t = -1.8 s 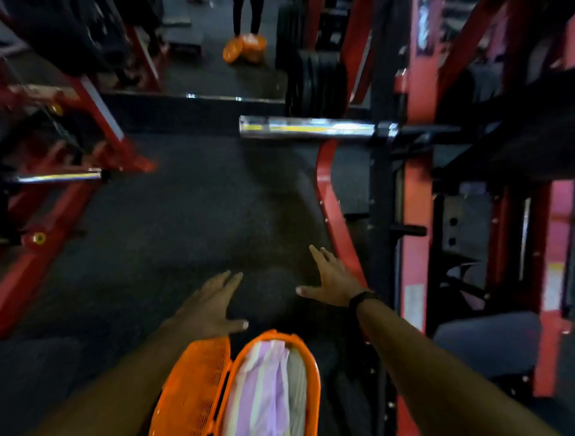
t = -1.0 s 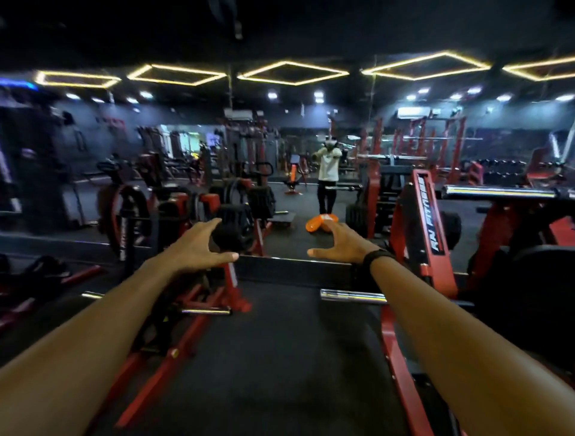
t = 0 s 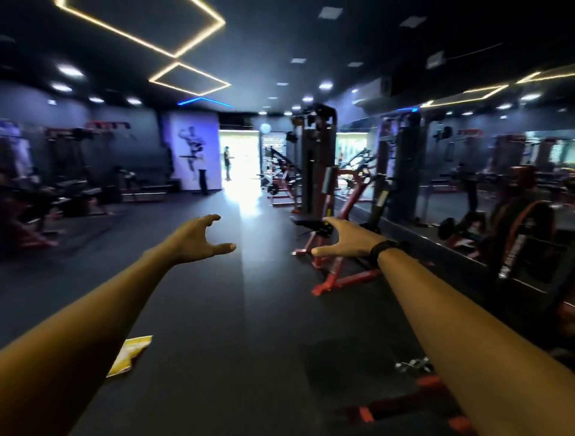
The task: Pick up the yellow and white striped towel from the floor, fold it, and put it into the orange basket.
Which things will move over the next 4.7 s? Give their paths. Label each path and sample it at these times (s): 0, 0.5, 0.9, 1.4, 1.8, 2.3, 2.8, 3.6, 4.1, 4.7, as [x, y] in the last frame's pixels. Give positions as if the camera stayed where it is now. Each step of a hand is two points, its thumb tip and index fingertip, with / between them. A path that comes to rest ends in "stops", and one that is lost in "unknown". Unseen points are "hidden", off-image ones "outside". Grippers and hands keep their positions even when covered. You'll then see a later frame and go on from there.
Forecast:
yellow and white striped towel: [128, 353] [128, 353] [128, 353] [128, 353] [128, 353] [128, 353] [128, 353] [128, 353] [88, 352] [94, 270]
left hand: [232, 246]/[216, 214] [116, 229]/[93, 210] [47, 239]/[17, 221] outside outside [9, 220]/outside [44, 239]/[39, 237] [87, 329]/[86, 330] [93, 351]/[92, 352] [85, 261]/[83, 264]
right hand: [309, 252]/[320, 218] [188, 220]/[193, 197] [123, 229]/[125, 209] [58, 218]/[64, 202] [51, 213]/[55, 200] [69, 208]/[73, 201] [83, 231]/[91, 228] [115, 332]/[122, 329] [116, 358]/[122, 357] [105, 260]/[107, 260]

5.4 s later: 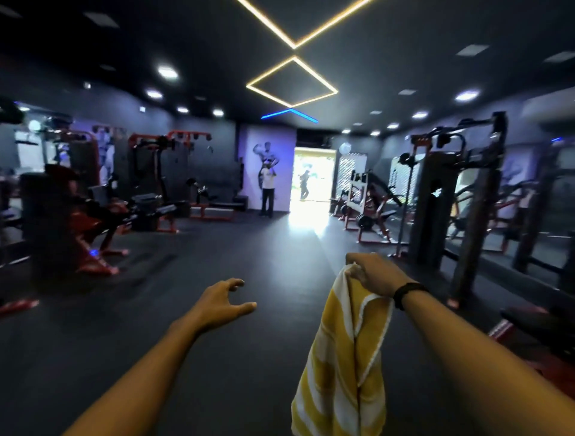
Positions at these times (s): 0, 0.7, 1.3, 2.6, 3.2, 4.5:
yellow and white striped towel: [343, 360] outside hidden hidden hidden hidden
left hand: [260, 302]/[248, 278] [541, 388]/[510, 329] unknown
right hand: [356, 268]/[357, 270] outside unknown

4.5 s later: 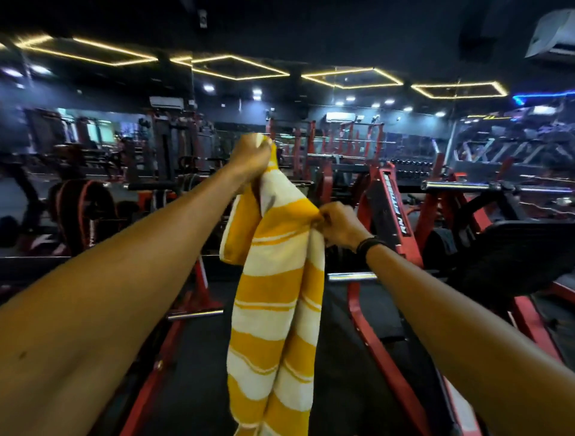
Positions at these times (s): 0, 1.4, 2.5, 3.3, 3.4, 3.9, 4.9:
yellow and white striped towel: [274, 297] [282, 316] [288, 300] [299, 314] [299, 311] [318, 304] [286, 317]
left hand: [278, 139]/[268, 143] [307, 198]/[295, 180] [304, 203]/[290, 186] [315, 226]/[307, 233] [315, 230]/[307, 235] [273, 247]/[272, 258] [290, 225]/[302, 221]
right hand: [318, 223]/[323, 230] [303, 205]/[297, 202] [299, 219]/[296, 215] [313, 231]/[318, 232] [318, 220]/[326, 226] [347, 194]/[354, 196] [305, 226]/[313, 226]

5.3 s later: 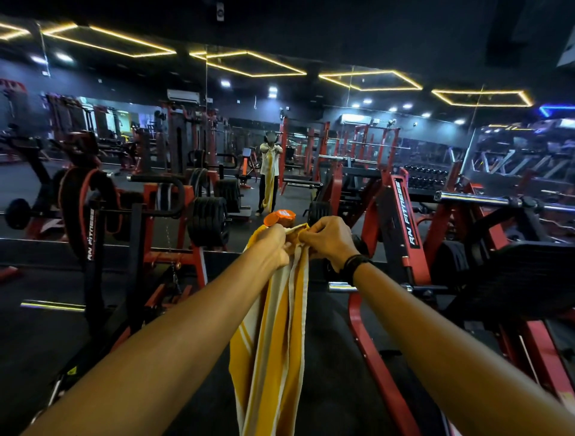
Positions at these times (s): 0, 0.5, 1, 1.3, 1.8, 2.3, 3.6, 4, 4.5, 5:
yellow and white striped towel: [272, 337] [294, 322] [288, 315] [285, 312] [279, 299] [296, 339] [278, 317] [282, 338] [281, 329] [283, 328]
left hand: [285, 234]/[296, 231] [240, 267]/[227, 273] [228, 227]/[229, 221] [258, 209]/[253, 207] [244, 186]/[237, 193] [249, 238]/[246, 243] [258, 265]/[258, 259] [255, 255]/[253, 252] [254, 263]/[249, 267] [242, 239]/[247, 230]
right hand: [295, 235]/[305, 243] [325, 230]/[318, 233] [362, 233]/[358, 237] [377, 239]/[361, 240] [367, 228]/[372, 220] [360, 263]/[362, 257] [345, 272]/[338, 263] [337, 279]/[328, 272] [348, 257]/[338, 256] [366, 251]/[356, 248]

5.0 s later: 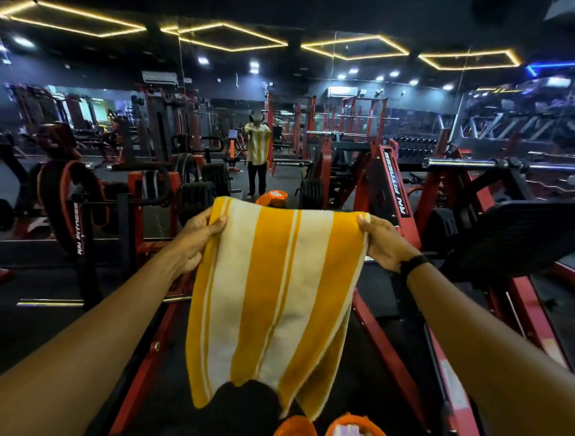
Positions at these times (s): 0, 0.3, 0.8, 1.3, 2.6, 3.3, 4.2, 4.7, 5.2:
yellow and white striped towel: [277, 301] [287, 300] [290, 300] [289, 331] [284, 288] [304, 300] [317, 277] [324, 264] [335, 292]
left hand: [228, 217]/[233, 208] [229, 209]/[226, 196] [230, 217]/[223, 203] [242, 258]/[238, 258] [232, 259]/[228, 251] [290, 234]/[275, 233] [288, 204]/[279, 212] [255, 222]/[237, 234] [257, 259]/[263, 276]
right hand: [354, 220]/[344, 218] [347, 221]/[343, 208] [351, 227]/[359, 208] [356, 268]/[363, 267] [340, 265]/[343, 259] [288, 261]/[291, 240] [342, 313]/[324, 290] [358, 257]/[343, 255] [359, 279]/[355, 270]

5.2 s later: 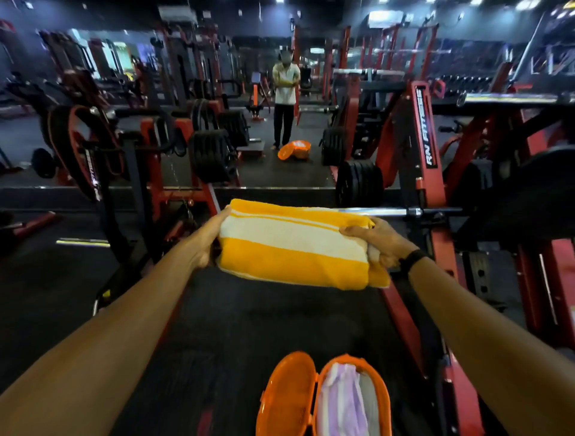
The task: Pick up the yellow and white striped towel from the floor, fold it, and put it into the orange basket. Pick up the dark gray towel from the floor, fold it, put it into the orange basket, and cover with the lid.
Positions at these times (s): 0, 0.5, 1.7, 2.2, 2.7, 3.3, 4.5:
yellow and white striped towel: [298, 245] [347, 324] [367, 413] [365, 416] [379, 384] hidden hidden
left hand: [231, 208]/[242, 227] [263, 298]/[262, 307] [364, 410]/[367, 405] [364, 408]/[369, 403] [372, 323]/[372, 309] [339, 182]/[332, 166] outside
right hand: [343, 233]/[343, 224] [361, 323]/[369, 316] [346, 435]/[363, 418] outside/[362, 421] [384, 338]/[398, 324] [411, 173]/[431, 162] outside

